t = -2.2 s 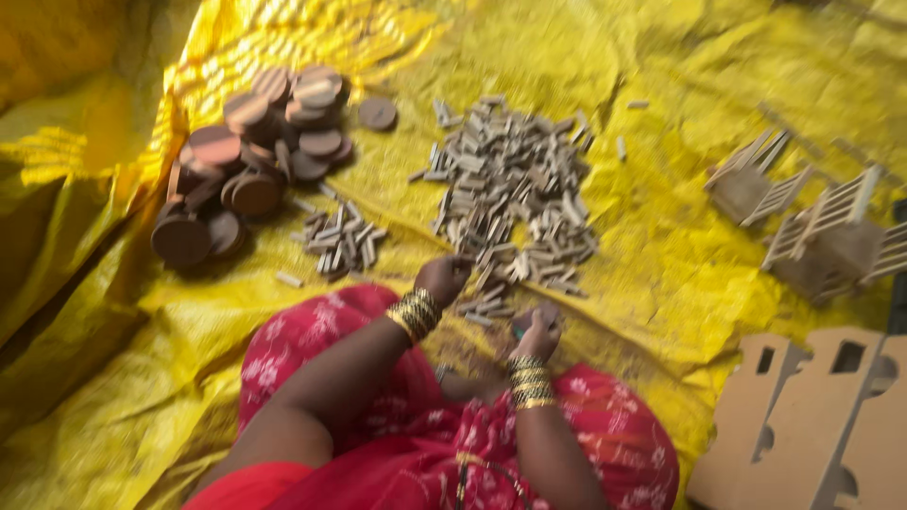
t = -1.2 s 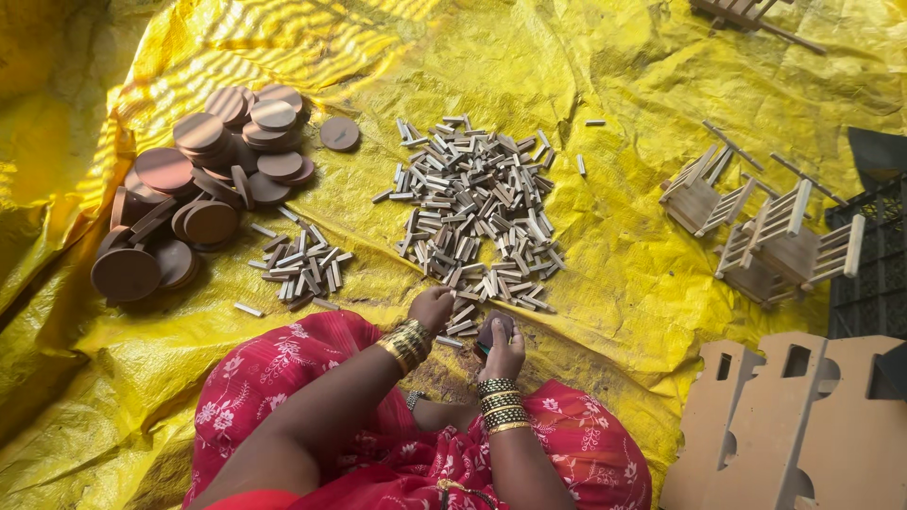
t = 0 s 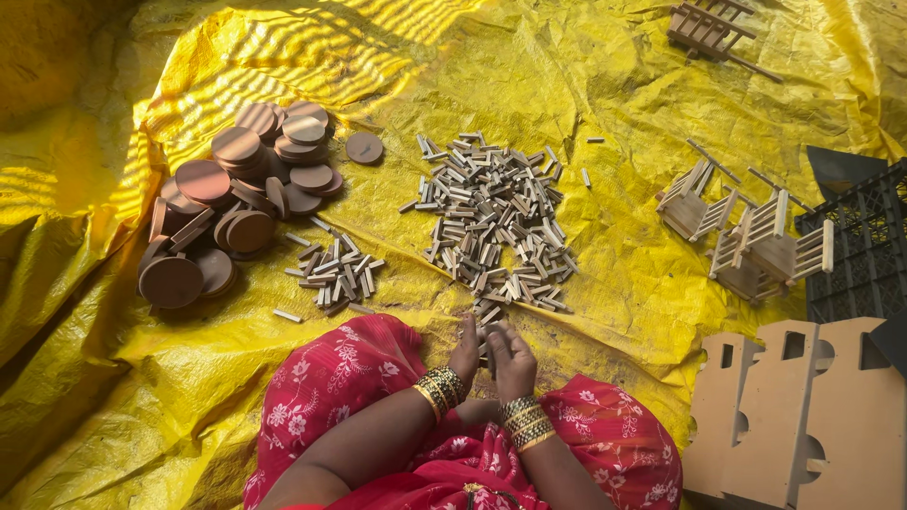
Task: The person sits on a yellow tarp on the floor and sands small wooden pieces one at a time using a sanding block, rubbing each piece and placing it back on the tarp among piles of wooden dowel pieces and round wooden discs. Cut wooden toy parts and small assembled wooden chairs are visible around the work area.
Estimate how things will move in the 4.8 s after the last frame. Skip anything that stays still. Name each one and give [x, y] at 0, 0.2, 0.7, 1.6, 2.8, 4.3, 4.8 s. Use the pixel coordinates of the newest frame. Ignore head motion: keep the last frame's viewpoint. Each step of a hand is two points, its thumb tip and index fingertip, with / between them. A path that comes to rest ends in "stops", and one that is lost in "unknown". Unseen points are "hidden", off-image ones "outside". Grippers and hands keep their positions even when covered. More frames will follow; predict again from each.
dark sanding block: [492, 341] [488, 350] [512, 345] [497, 352] [497, 355] [502, 361] [512, 356]
small wooden stick: [478, 333] [477, 336] [486, 344] [482, 345] [482, 347] [489, 351] [500, 356]
left hand: [467, 315]/[501, 332] [470, 314]/[502, 337] [475, 317]/[505, 356] [470, 326]/[503, 351] [473, 329]/[505, 356] [486, 334]/[499, 350] [495, 340]/[505, 343]
right hand: [495, 340]/[499, 331] [488, 339]/[494, 325] [504, 339]/[508, 329] [494, 351]/[501, 337] [496, 350]/[510, 330] [500, 355]/[503, 339] [507, 354]/[515, 342]

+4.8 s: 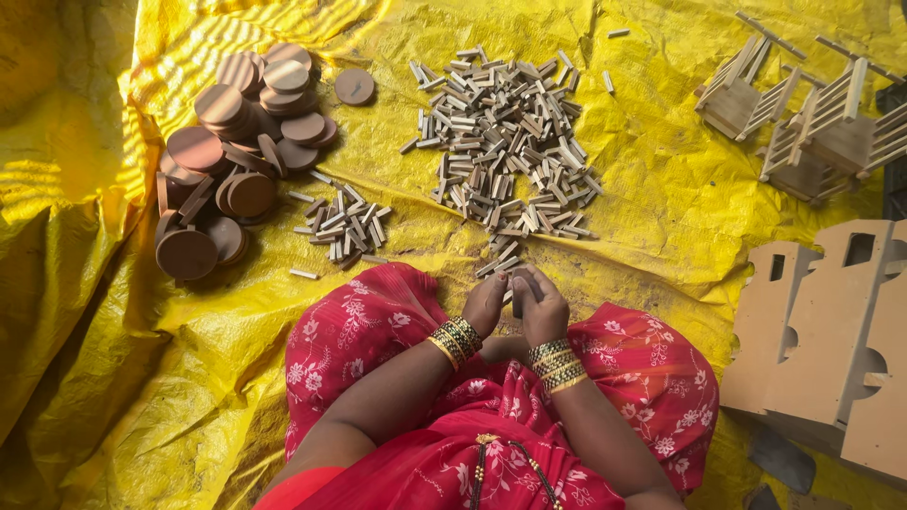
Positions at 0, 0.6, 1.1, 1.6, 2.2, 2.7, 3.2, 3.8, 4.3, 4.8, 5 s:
dark sanding block: [520, 288] [538, 283] [501, 292] [512, 288] [518, 284] [505, 292] [524, 280] [524, 279] [511, 288] stops
small wooden stick: [507, 289] [511, 283] [484, 283] [489, 281] [491, 282] [488, 281] [496, 281] stops
left hand: [499, 273]/[513, 275] [516, 280]/[523, 286] [470, 266]/[501, 285] [471, 266]/[502, 284] [479, 261]/[510, 296] [477, 267]/[507, 290] [484, 262]/[509, 287] [486, 265]/[512, 293] [487, 266]/[513, 287] stops
right hand: [514, 287]/[523, 273] [535, 278]/[547, 264] [497, 288]/[506, 270] [504, 284]/[511, 271] [507, 283]/[517, 269] [503, 283]/[512, 266] [512, 279]/[525, 266] stops

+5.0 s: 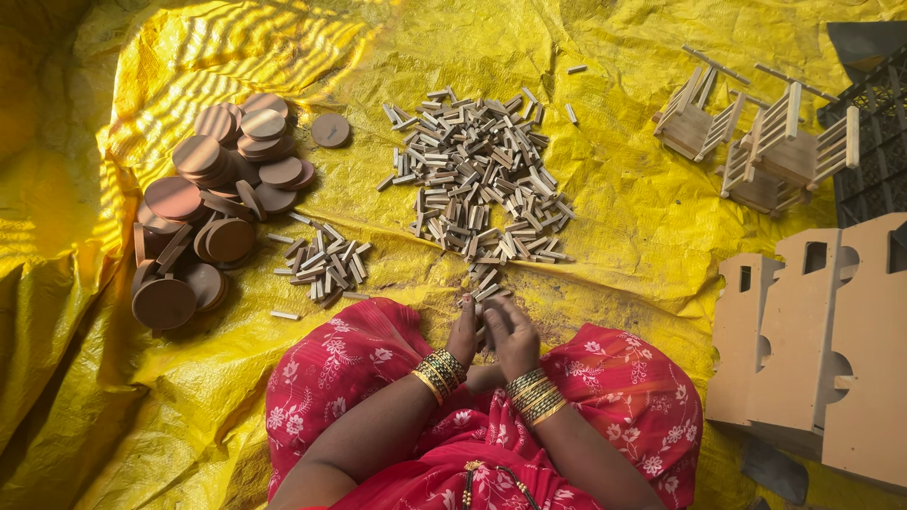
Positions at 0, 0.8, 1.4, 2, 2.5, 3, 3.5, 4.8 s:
dark sanding block: [493, 319] [483, 322] [480, 321] [509, 307] [512, 313] [512, 311] [503, 320] [525, 313]
small wooden stick: [478, 309] [472, 309] [468, 308] [494, 309] [498, 320] [500, 326] [489, 324] [488, 311]
left hand: [465, 296]/[497, 315] [462, 295]/[491, 317] [457, 292]/[485, 316] [500, 303]/[503, 320] [507, 326]/[509, 318] [508, 331]/[509, 321] [503, 326]/[504, 316] [489, 304]/[487, 299]
right hand: [491, 312]/[497, 298] [480, 314]/[487, 295] [481, 316]/[487, 297] [504, 302]/[516, 287] [516, 303]/[519, 291] [511, 301]/[517, 294] [507, 303]/[516, 293] [532, 299]/[535, 288]

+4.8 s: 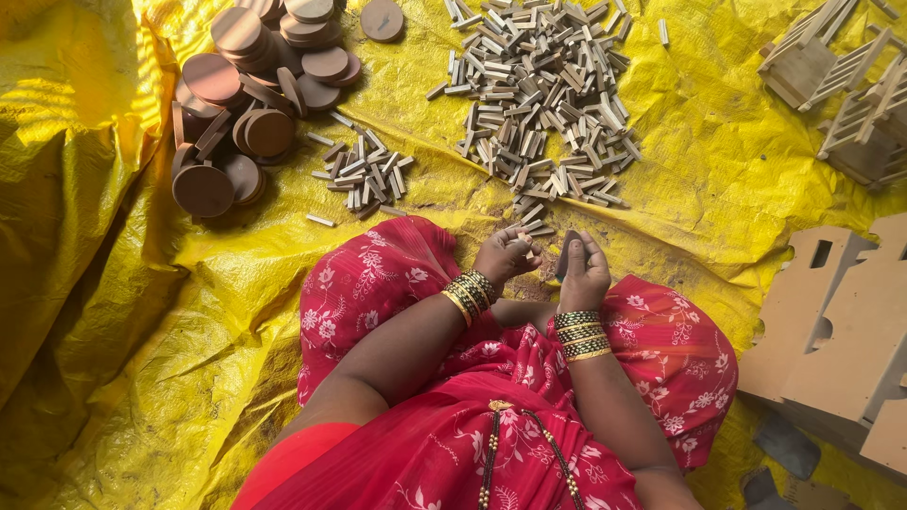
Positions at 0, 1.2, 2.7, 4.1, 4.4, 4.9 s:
dark sanding block: [567, 254] [546, 250] [590, 244] [585, 229] [575, 248] [573, 252]
small wooden stick: [527, 246] [529, 258] hidden [330, 200] stops
left hand: [530, 239]/[529, 233] [542, 269]/[544, 261] [441, 138]/[393, 91] [552, 246]/[553, 227] [519, 231]/[521, 216] [523, 270]/[521, 266]
right hand: [577, 241]/[583, 230] [546, 242]/[557, 232] [605, 233]/[598, 230] [599, 217]/[584, 220] [590, 238]/[581, 242] [589, 234]/[578, 232]

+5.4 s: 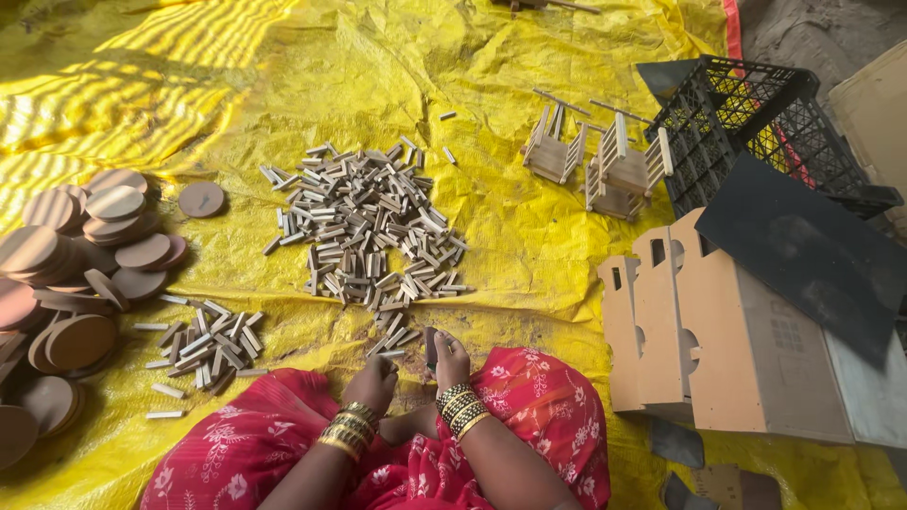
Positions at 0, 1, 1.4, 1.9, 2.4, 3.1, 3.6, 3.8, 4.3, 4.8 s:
dark sanding block: [431, 348] [391, 357] [392, 363] [393, 365] [401, 346] [404, 348] [387, 375] [401, 348] [391, 370] [400, 347]
right hand: [439, 331]/[435, 330] [392, 345]/[400, 333] [395, 346]/[398, 341] [399, 350]/[401, 343] [403, 337]/[402, 333] [405, 342]/[406, 336] [395, 352]/[399, 344] [401, 340]/[402, 335] stops

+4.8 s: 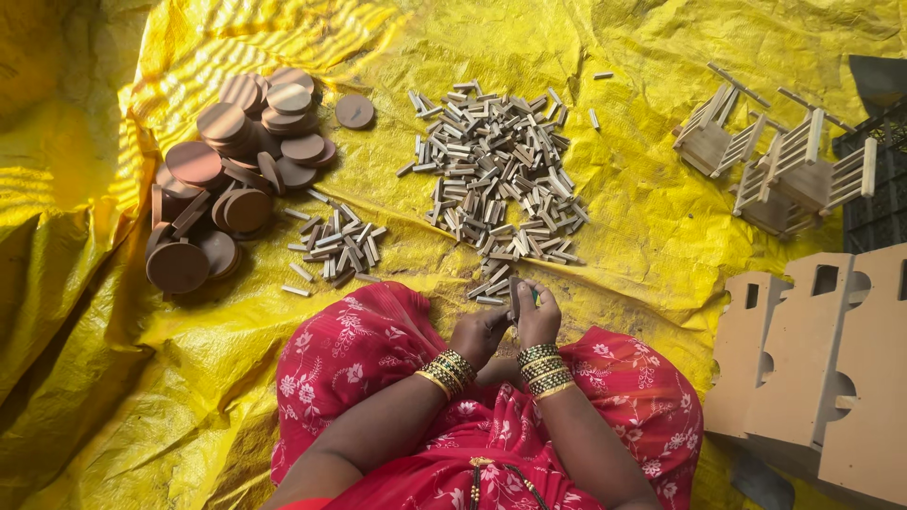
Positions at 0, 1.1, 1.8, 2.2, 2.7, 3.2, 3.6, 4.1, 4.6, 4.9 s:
dark sanding block: [514, 297] [511, 319] [537, 300] [542, 295] [528, 306] [522, 307] [524, 306] [508, 319] [521, 308] [517, 313]
right hand: [519, 292]/[520, 289] [523, 305]/[516, 306] [531, 296]/[552, 287] [533, 296]/[561, 280] [532, 298]/[536, 286] [527, 296]/[529, 292] [526, 297]/[528, 297] stops

